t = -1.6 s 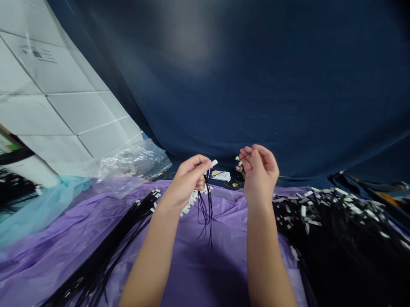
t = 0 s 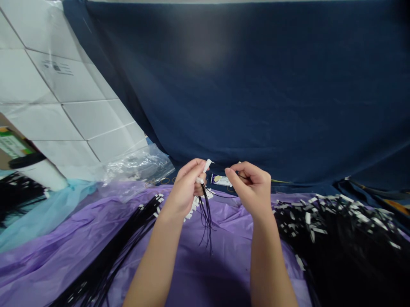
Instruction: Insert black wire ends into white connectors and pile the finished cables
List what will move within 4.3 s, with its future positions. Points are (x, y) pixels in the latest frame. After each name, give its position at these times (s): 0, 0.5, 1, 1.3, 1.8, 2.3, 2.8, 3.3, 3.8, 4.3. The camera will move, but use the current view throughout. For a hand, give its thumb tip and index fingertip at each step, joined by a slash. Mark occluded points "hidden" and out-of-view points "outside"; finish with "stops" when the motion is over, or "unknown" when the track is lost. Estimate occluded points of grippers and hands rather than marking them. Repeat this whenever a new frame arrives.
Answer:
small white connector: (208, 164) (211, 166) (209, 166) (209, 166) (209, 165) (210, 166) (215, 171) (217, 172) (202, 162) (195, 158)
left hand: (208, 160)/(204, 172) (213, 164)/(207, 177) (210, 162)/(203, 176) (209, 162)/(203, 177) (211, 162)/(204, 176) (211, 163)/(204, 178) (217, 169)/(209, 184) (220, 172)/(215, 185) (205, 159)/(201, 173) (199, 154)/(196, 165)
right hand: (228, 171)/(230, 179) (228, 172)/(229, 179) (229, 173)/(229, 179) (228, 174)/(228, 179) (231, 174)/(231, 180) (231, 174)/(231, 180) (230, 174)/(228, 177) (232, 173)/(228, 176) (238, 167)/(238, 159) (208, 186)/(206, 193)

